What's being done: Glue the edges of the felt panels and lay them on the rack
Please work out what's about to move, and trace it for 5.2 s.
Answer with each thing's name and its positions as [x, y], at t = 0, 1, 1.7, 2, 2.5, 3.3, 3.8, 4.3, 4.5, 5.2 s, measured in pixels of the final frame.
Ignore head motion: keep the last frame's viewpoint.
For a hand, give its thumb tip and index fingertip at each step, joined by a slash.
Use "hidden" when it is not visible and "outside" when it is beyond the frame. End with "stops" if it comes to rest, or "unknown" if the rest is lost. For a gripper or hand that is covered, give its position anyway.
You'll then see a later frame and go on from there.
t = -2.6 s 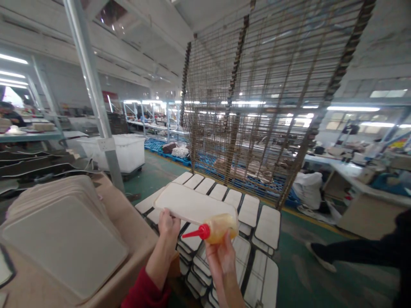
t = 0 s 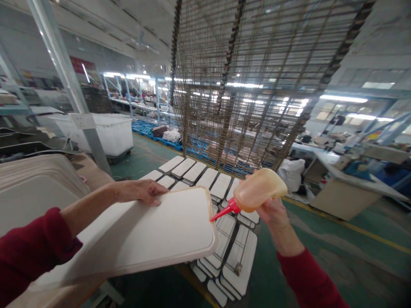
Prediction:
glue bottle with red nozzle: [257, 191] [264, 196] [266, 204] [262, 203] [251, 201] [237, 201] [234, 202] [233, 203] [232, 204] [224, 205]
white felt panel with beige edge: [145, 233] [143, 230] [153, 229] [156, 230] [160, 229] [158, 227] [160, 225] [163, 219] [163, 215] [162, 205]
left hand: [161, 209]/[173, 205] [158, 202]/[171, 200] [161, 204]/[175, 201] [162, 205]/[175, 201] [162, 203]/[172, 201] [163, 195]/[170, 196] [164, 189]/[169, 191] [166, 185]/[169, 188] [166, 183]/[167, 186] [164, 177]/[164, 179]
right hand: [268, 198]/[259, 172] [275, 205]/[265, 180] [270, 209]/[273, 193] [265, 208]/[270, 194] [253, 205]/[260, 194] [241, 206]/[243, 201] [237, 207]/[238, 197] [236, 209]/[239, 190] [234, 210]/[238, 188] [227, 212]/[228, 191]

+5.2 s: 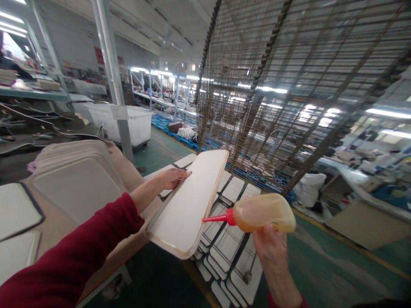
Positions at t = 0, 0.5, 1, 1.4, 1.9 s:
glue bottle with red nozzle: [261, 213] [245, 207] [244, 189] [247, 166] [241, 201]
white felt panel with beige edge: [190, 201] [186, 190] [190, 190] [194, 190] [206, 193]
left hand: [194, 175]/[192, 176] [190, 170]/[187, 170] unknown
right hand: [267, 221]/[264, 199] [251, 214]/[251, 197] [249, 193]/[250, 183] [247, 167]/[260, 163] [244, 203]/[255, 190]

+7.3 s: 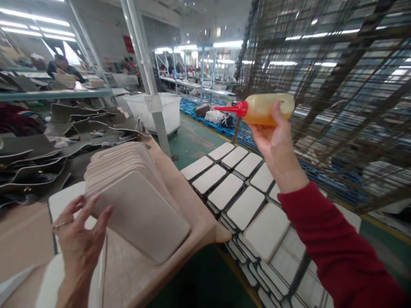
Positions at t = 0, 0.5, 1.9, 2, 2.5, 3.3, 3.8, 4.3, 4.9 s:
glue bottle with red nozzle: [265, 109] [271, 135] [323, 164] [349, 171] [389, 183] [276, 182] [99, 215] [54, 223] [109, 223]
white felt panel with beige edge: [141, 216] [146, 219] [209, 178] [206, 192] [212, 212] outside outside hidden hidden
left hand: [112, 205]/[97, 196] [113, 205]/[92, 199] [214, 182]/[218, 183] [217, 195]/[220, 196] [216, 228]/[222, 216] [147, 300]/[151, 245] unknown
right hand: [275, 102]/[272, 101] [277, 131]/[275, 125] [344, 159]/[331, 152] [371, 168]/[362, 160] outside/[409, 170] [309, 180]/[282, 161] [79, 238]/[119, 170] [11, 260]/[80, 166] [101, 254]/[117, 171]

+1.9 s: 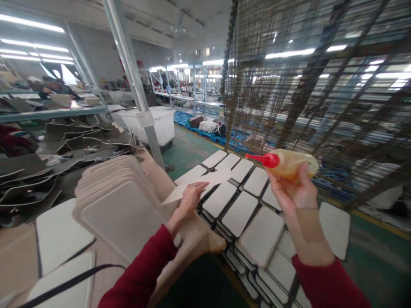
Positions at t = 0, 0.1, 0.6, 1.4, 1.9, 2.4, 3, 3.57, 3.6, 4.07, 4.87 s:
glue bottle with red nozzle: [289, 165] [310, 170] [340, 178] [238, 183] [81, 219] [42, 229] [89, 224] [118, 223] [118, 224] [125, 230] [142, 226]
white felt panel with beige edge: [198, 186] [196, 200] [204, 220] outside outside hidden hidden hidden hidden hidden hidden
left hand: [203, 189]/[207, 190] [208, 202]/[211, 203] [209, 236]/[214, 223] [127, 302]/[134, 252] unknown
right hand: [303, 160]/[294, 154] [325, 166]/[317, 160] [357, 177]/[352, 166] [258, 179]/[244, 165] [62, 234]/[101, 181] [6, 255]/[67, 180] [78, 245]/[98, 182] [109, 246]/[123, 181] [109, 248]/[123, 182] [123, 249]/[127, 187] [138, 249]/[144, 188]

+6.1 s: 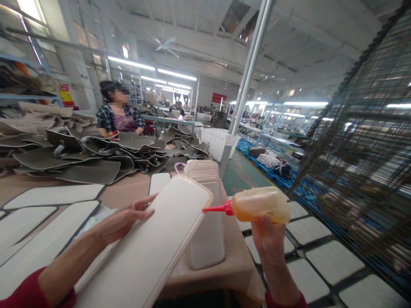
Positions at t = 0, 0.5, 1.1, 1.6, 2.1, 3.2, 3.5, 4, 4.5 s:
glue bottle with red nozzle: [258, 206] [254, 204] [251, 205] [241, 207] [234, 210] [226, 214] [227, 217] [225, 218] [217, 214]
white felt panel with beige edge: [151, 246] [156, 242] [153, 245] [144, 252] [142, 251] [145, 238] [147, 233] [148, 223] [141, 217]
left hand: [158, 212]/[164, 194] [164, 206]/[168, 190] [161, 204]/[165, 189] [154, 205]/[159, 189] [151, 202]/[156, 187] [148, 191]/[153, 182] [150, 187]/[153, 180] [146, 186]/[151, 179] [134, 185]/[138, 179]
right hand: [261, 209]/[265, 188] [258, 209]/[261, 189] [253, 209]/[255, 190] [244, 212]/[245, 194] [239, 215]/[236, 190] [233, 222]/[227, 195] [232, 224]/[227, 199] [231, 225]/[223, 198] [222, 218]/[216, 200]

